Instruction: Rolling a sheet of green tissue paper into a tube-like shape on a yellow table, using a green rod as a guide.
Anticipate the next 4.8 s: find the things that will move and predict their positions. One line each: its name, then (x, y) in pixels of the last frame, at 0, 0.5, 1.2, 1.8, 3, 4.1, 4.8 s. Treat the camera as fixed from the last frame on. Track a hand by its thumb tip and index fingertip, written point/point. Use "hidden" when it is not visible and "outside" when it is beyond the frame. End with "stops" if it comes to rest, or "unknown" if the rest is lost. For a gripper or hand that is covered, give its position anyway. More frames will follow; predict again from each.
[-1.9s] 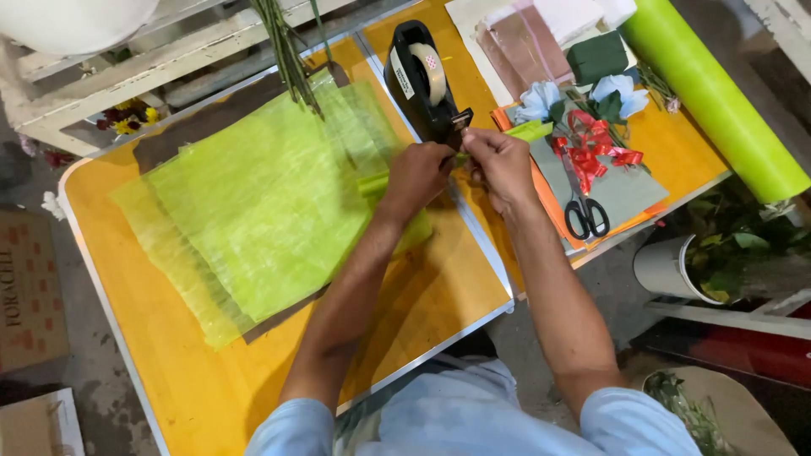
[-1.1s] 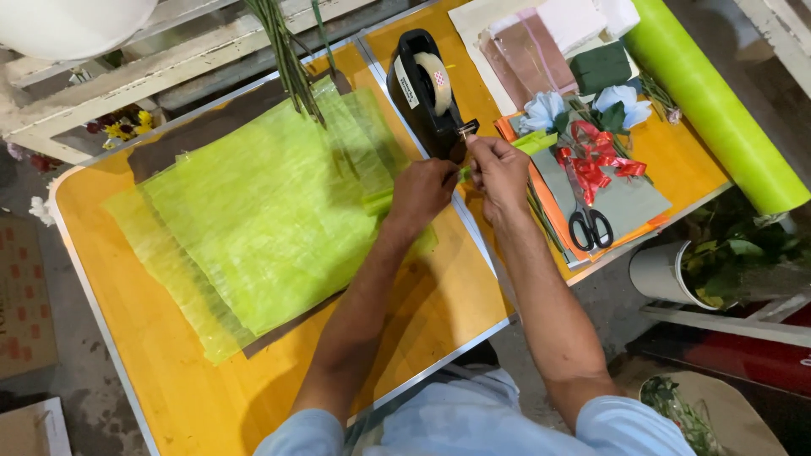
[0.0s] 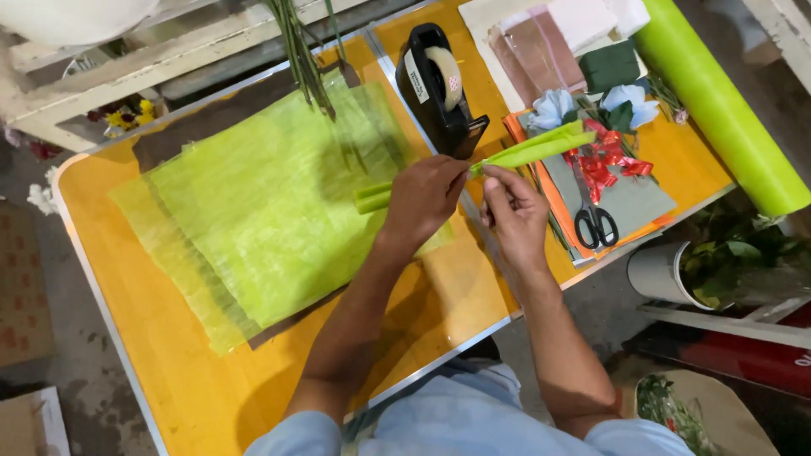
folded green tissue sheet: (479, 167) (427, 210) (431, 196) (428, 198) (421, 200) (423, 201) (406, 189)
small piece of clear tape: (476, 171) (418, 217) hidden hidden hidden hidden (408, 203)
left hand: (467, 176)/(469, 169) (414, 219)/(414, 216) (425, 219)/(424, 209) (421, 221)/(428, 203) (412, 217)/(417, 211) (415, 219)/(418, 213) (393, 203)/(399, 201)
right hand: (488, 179)/(480, 166) (428, 225)/(422, 209) (438, 211)/(474, 184) (430, 207)/(464, 184) (418, 218)/(418, 222) (420, 216)/(414, 220) (421, 223)/(424, 205)

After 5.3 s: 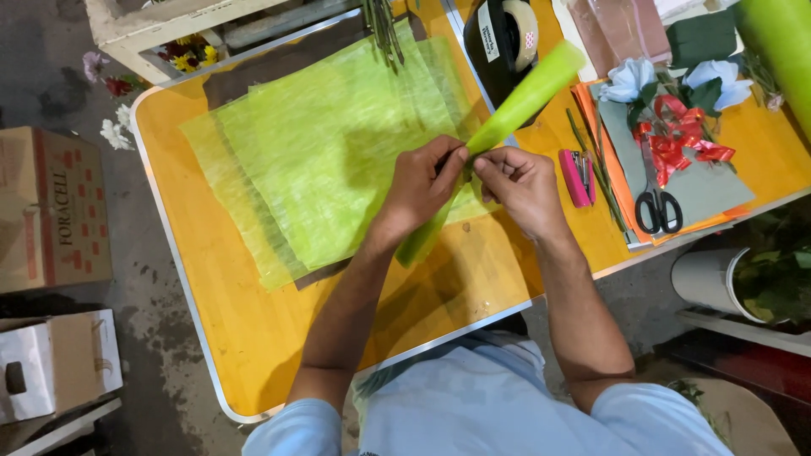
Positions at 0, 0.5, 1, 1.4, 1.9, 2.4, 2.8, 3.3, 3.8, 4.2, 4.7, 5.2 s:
folded green tissue sheet: (482, 143) (473, 138) (470, 138) (477, 142) (474, 140) (478, 135) (483, 134) (483, 132) (465, 138) (456, 129) (385, 184) (362, 208)
small piece of clear tape: (469, 156) (468, 159) (467, 162) (470, 165) hidden hidden hidden hidden hidden (451, 156) (393, 205) (385, 194)
left hand: (463, 151)/(468, 157) (456, 147)/(457, 156) (454, 142)/(458, 152) (467, 139)/(472, 149) (462, 139)/(471, 147) (464, 143)/(472, 129) (496, 163)/(485, 112) (485, 163)/(479, 115) (462, 145)/(455, 144) (446, 154)/(443, 150) (378, 198)/(364, 191) (362, 232)/(358, 223)
right hand: (474, 163)/(473, 161) (466, 172)/(465, 155) (478, 166)/(481, 161) (488, 163)/(488, 155) (487, 159)/(489, 158) (484, 158)/(491, 147) (493, 146)/(494, 144) (492, 147)/(489, 148) (475, 154)/(478, 157) (470, 166)/(471, 174) (414, 208)/(411, 198) (385, 283)/(386, 253)

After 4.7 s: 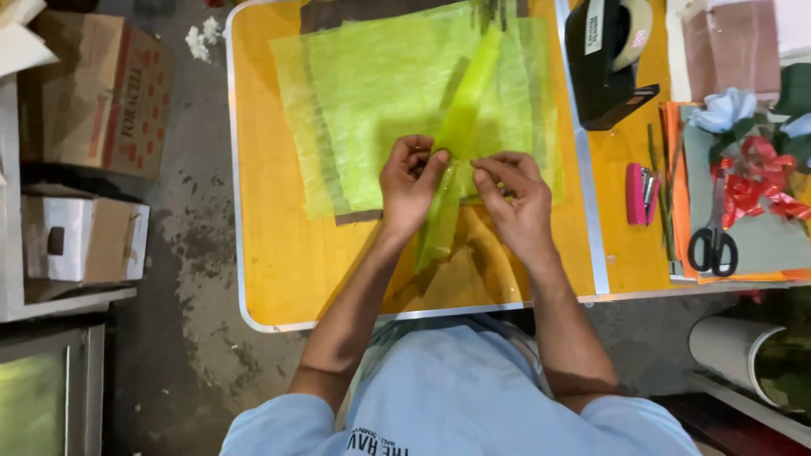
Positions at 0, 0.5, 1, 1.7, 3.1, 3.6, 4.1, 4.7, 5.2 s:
folded green tissue sheet: (455, 142) (419, 165) (422, 195) (419, 218) (403, 224) (428, 226) (420, 244) (416, 248) (408, 234)
small piece of clear tape: (456, 165) (444, 158) hidden hidden (372, 142) (393, 189) (410, 229) (405, 224) (399, 218)
left hand: (444, 153)/(433, 143) (412, 187)/(410, 179) (421, 211)/(416, 212) (402, 233)/(408, 235) (380, 211)/(381, 196) (329, 187)/(402, 213) (407, 206)/(411, 195) (394, 195)/(397, 187) (403, 206)/(407, 192)
right hand: (478, 171)/(477, 161) (426, 237)/(435, 209) (445, 216)/(435, 203) (447, 248)/(437, 245) (419, 246)/(409, 218) (443, 228)/(430, 230) (431, 258)/(427, 258) (426, 264)/(423, 259) (421, 220)/(412, 185)

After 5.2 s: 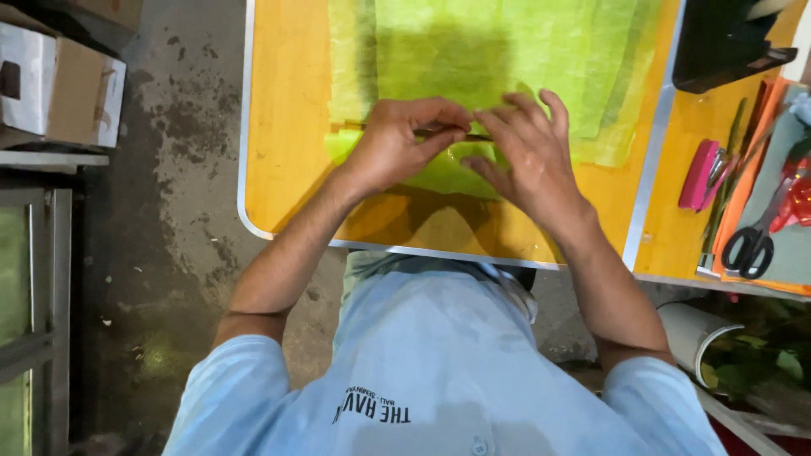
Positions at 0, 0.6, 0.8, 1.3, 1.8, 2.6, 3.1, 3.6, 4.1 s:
folded green tissue sheet: (454, 171) (459, 175) (458, 176) (459, 173) (465, 178) (416, 169) (477, 240) (448, 199) (468, 233)
small piece of clear tape: (454, 151) hidden hidden hidden hidden hidden hidden (451, 184) (479, 189)
left hand: (462, 137)/(472, 121) (448, 224)/(461, 208) (450, 223)/(463, 206) (453, 208)/(480, 176) (438, 190)/(479, 149) (414, 203)/(453, 190) (454, 164)/(487, 104) (389, 141)/(441, 39) (452, 142)/(496, 124)
right hand: (470, 158)/(476, 114) (464, 202)/(464, 195) (456, 207)/(456, 199) (458, 196)/(456, 191) (494, 201)/(490, 186) (454, 178)/(446, 133) (451, 181)/(463, 112) (495, 175)/(535, 101) (481, 176)/(482, 136)

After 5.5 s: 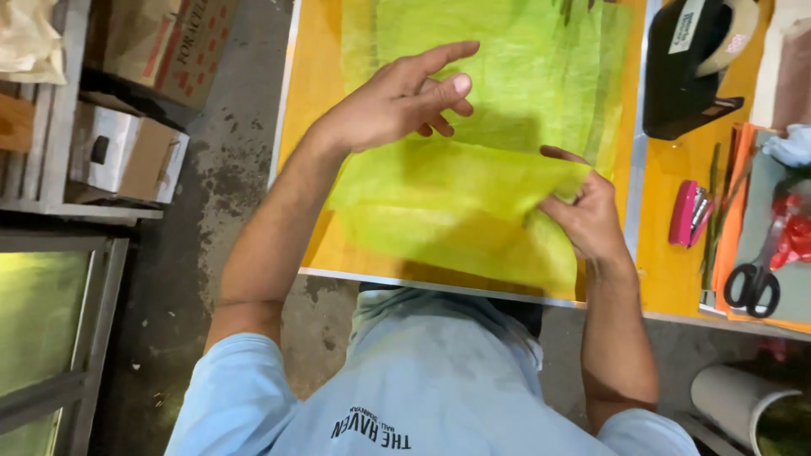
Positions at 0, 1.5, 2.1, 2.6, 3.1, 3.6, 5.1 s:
folded green tissue sheet: (454, 213) (444, 238) (447, 254) (459, 261) (465, 260) (460, 260) (455, 251)
small piece of clear tape: hidden (452, 162) (449, 212) (452, 218) stops
left hand: (465, 85)/(476, 44) (450, 155)/(474, 125) (437, 223)/(444, 209) (435, 241)/(447, 206) (417, 280)/(425, 252) (378, 293)/(388, 268) (382, 280)/(375, 257)
right hand: (535, 196)/(541, 153) (473, 226)/(475, 226) (462, 251)/(467, 245) (488, 261)/(483, 255) (539, 271)/(528, 260) (525, 304)/(501, 284) (540, 240)/(547, 207)

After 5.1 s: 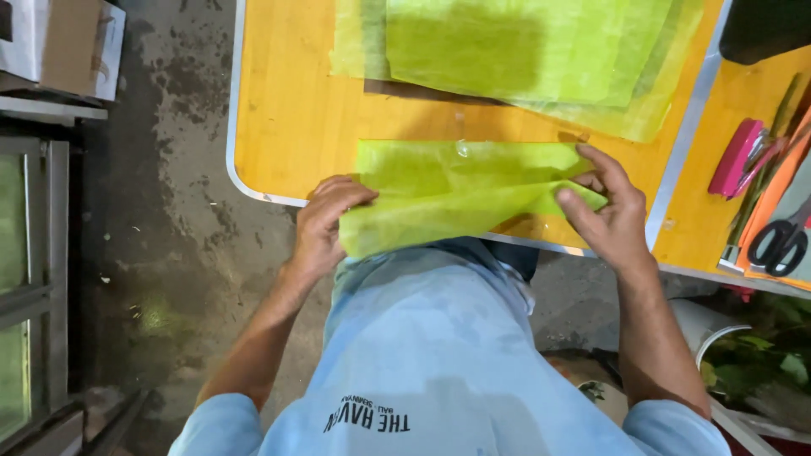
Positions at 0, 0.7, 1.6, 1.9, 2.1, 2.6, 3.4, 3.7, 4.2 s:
folded green tissue sheet: (469, 193) (473, 178) (467, 176) stops
left hand: (380, 222)/(373, 195) (365, 191)/(343, 138) (447, 218)/(445, 165) (459, 205)/(477, 171) (463, 213)/(476, 175) (424, 193)/(438, 164) (411, 199)/(409, 196) (406, 194)/(411, 196) (396, 187)/(409, 180)
right hand: (570, 186)/(586, 146) (572, 185)/(586, 146) (585, 161)/(565, 155) (588, 179)/(570, 173) (570, 194)/(561, 172) (487, 208)/(490, 202) (489, 204)/(492, 200) (506, 201)/(502, 199) (534, 180)/(518, 178)

